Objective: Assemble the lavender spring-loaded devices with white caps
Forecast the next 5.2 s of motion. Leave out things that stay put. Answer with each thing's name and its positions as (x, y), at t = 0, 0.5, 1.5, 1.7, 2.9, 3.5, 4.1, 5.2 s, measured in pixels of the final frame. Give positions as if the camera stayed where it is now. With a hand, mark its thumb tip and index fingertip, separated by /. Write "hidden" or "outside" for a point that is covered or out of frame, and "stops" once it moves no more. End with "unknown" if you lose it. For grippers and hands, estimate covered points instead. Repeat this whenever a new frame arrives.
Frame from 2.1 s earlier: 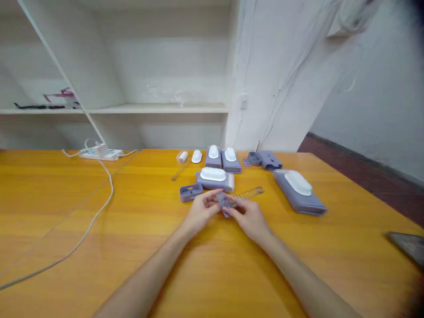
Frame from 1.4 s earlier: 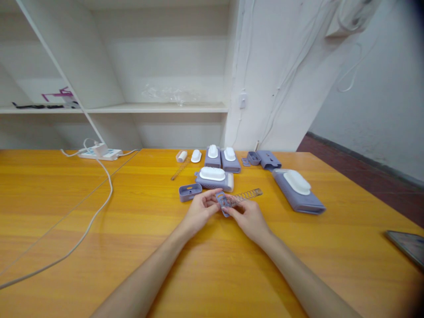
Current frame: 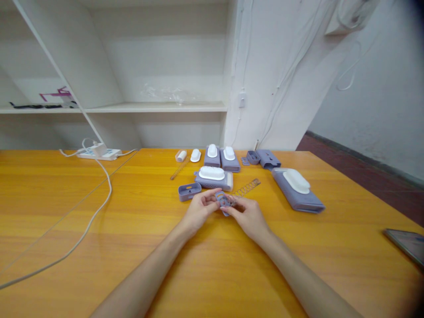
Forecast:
metal coil spring with lavender end plate: (235, 196) (234, 196) (233, 196) (235, 207) (237, 196) (237, 195) (228, 197) (228, 197)
left hand: (225, 202)/(224, 190) (226, 203)/(224, 191) (226, 210)/(231, 199) (226, 214)/(234, 202) (224, 201)/(222, 189) (226, 206)/(221, 193) (224, 201)/(216, 198) (225, 199)/(218, 199)
right hand: (223, 207)/(221, 201) (223, 207)/(221, 200) (221, 209)/(220, 202) (222, 212)/(223, 205) (228, 200)/(225, 194) (229, 199)/(227, 193) (229, 201)/(228, 192) (231, 199)/(229, 197)

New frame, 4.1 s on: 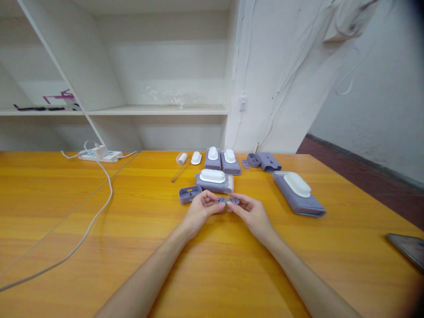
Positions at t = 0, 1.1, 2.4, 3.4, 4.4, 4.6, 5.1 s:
metal coil spring with lavender end plate: (229, 201) (228, 200) (226, 198) (231, 188) (236, 185) (233, 188) (236, 199)
hollow lavender end cap: (190, 193) (190, 193) (190, 193) (190, 193) (201, 193) stops
left hand: (224, 204)/(217, 201) (225, 202)/(218, 202) (226, 201)/(227, 199) (221, 201)/(220, 191) (209, 198)/(200, 182) (212, 193)/(196, 174) (207, 192)/(205, 178)
right hand: (229, 204)/(228, 195) (231, 202)/(229, 200) (227, 207)/(226, 197) (235, 198)/(233, 191) (239, 194)/(237, 187) (239, 196)/(237, 191) (246, 192)/(238, 190)

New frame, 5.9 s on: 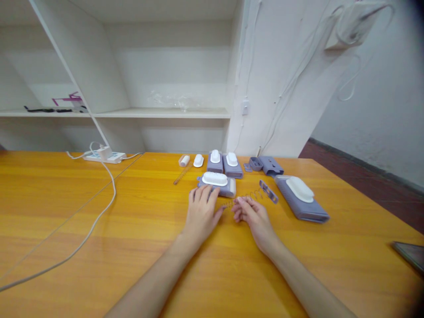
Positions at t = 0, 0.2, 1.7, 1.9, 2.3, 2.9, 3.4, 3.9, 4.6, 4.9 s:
metal coil spring with lavender end plate: (255, 196) (258, 196) (259, 197) (259, 197) (259, 198) (258, 202) (257, 202) (256, 206) (255, 202) (255, 199)
hollow lavender end cap: (206, 195) (206, 195) (220, 201) (222, 203) (224, 203) (225, 206) (226, 207) (226, 210) (227, 210) (225, 204)
left hand: (223, 206)/(220, 190) (216, 201)/(204, 183) (222, 210)/(215, 183) (224, 213)/(220, 186) (223, 214)/(223, 187) (225, 218)/(228, 190) (225, 218)/(228, 191) (229, 221)/(231, 192) (227, 219)/(228, 191) (228, 216)/(226, 190)
right hand: (239, 200)/(236, 205) (245, 197)/(242, 200) (240, 198)/(240, 198) (240, 198)/(239, 199) (240, 199)/(237, 201) (234, 204)/(233, 203) (233, 203)/(233, 204) (231, 207)/(229, 205) (231, 205)/(229, 206) (233, 203)/(231, 200)

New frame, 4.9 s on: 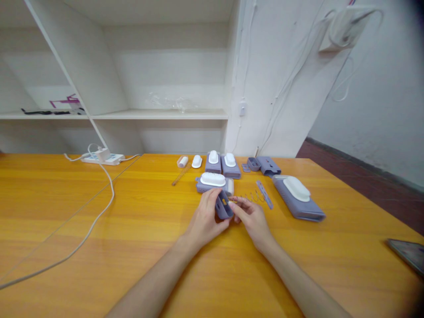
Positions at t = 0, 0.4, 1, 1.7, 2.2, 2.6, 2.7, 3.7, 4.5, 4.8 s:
metal coil spring with lavender end plate: (252, 199) (209, 171) (186, 169) (177, 173) (183, 178) (189, 181) (188, 182) (196, 192) (198, 193) (206, 191)
hollow lavender end cap: (223, 205) (211, 195) (200, 189) (195, 189) (183, 192) (172, 195) (171, 195) (173, 195) (181, 196) (198, 195)
left hand: (226, 216)/(224, 190) (219, 200)/(210, 192) (209, 193)/(199, 186) (205, 190)/(189, 181) unknown
right hand: (230, 203)/(229, 200) (236, 201)/(232, 196) (238, 201)/(234, 195) (240, 199)/(236, 195) (238, 201)/(235, 195) (238, 201)/(235, 195) (238, 202)/(235, 196) (243, 198)/(244, 185) (239, 202)/(239, 186) (238, 202)/(239, 187)

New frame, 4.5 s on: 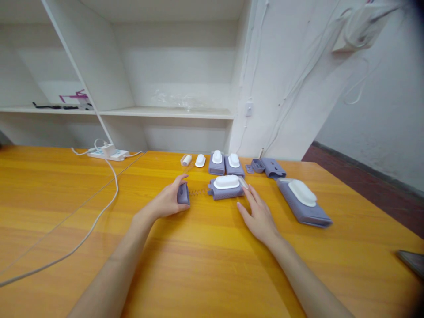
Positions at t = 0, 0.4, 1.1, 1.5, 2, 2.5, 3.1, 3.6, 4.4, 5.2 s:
metal coil spring with lavender end plate: (201, 192) (209, 191) (209, 191) hidden hidden hidden hidden hidden hidden hidden
hollow lavender end cap: (184, 194) (200, 194) (201, 191) (202, 194) stops
lavender device body with white cap: (228, 187) (228, 187) (229, 193) (229, 197) (229, 198) (228, 200) (227, 200) stops
left hand: (188, 206)/(188, 177) (206, 203)/(203, 178) (207, 204)/(200, 180) (207, 206)/(204, 183) (207, 206)/(204, 182) (208, 192)/(204, 179) (206, 191)/(202, 180) (210, 193)/(203, 181) (221, 209)/(206, 181) (219, 211)/(205, 180)
right hand: (242, 203)/(243, 187) (241, 203)/(242, 188) (238, 205)/(241, 188) (234, 211)/(239, 191) (235, 212)/(240, 191) (234, 214)/(237, 190) (234, 214)/(236, 191) (235, 214)/(236, 190) (234, 216)/(234, 191) (233, 211)/(241, 187)

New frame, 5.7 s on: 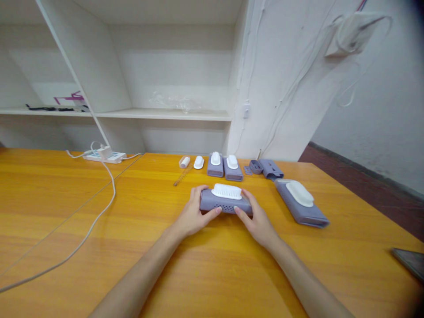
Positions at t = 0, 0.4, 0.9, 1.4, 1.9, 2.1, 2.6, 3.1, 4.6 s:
hollow lavender end cap: (206, 200) (197, 197) (203, 202) (209, 204) (212, 203) (214, 202) (215, 204) hidden hidden
lavender device body with white cap: (227, 199) (215, 193) (210, 189) (211, 190) (213, 189) (214, 188) (214, 187) (212, 185) (172, 179)
left hand: (219, 209)/(210, 188) (211, 205)/(200, 187) (213, 206)/(198, 188) (218, 213)/(201, 192) (213, 207)/(204, 192) (211, 206)/(206, 190) (222, 214)/(218, 190) (213, 212)/(218, 198) (178, 189)/(171, 174)
right hand: (237, 207)/(242, 189) (234, 210)/(234, 192) (234, 211)/(234, 194) (245, 202)/(246, 191) (251, 201)/(252, 190) stops

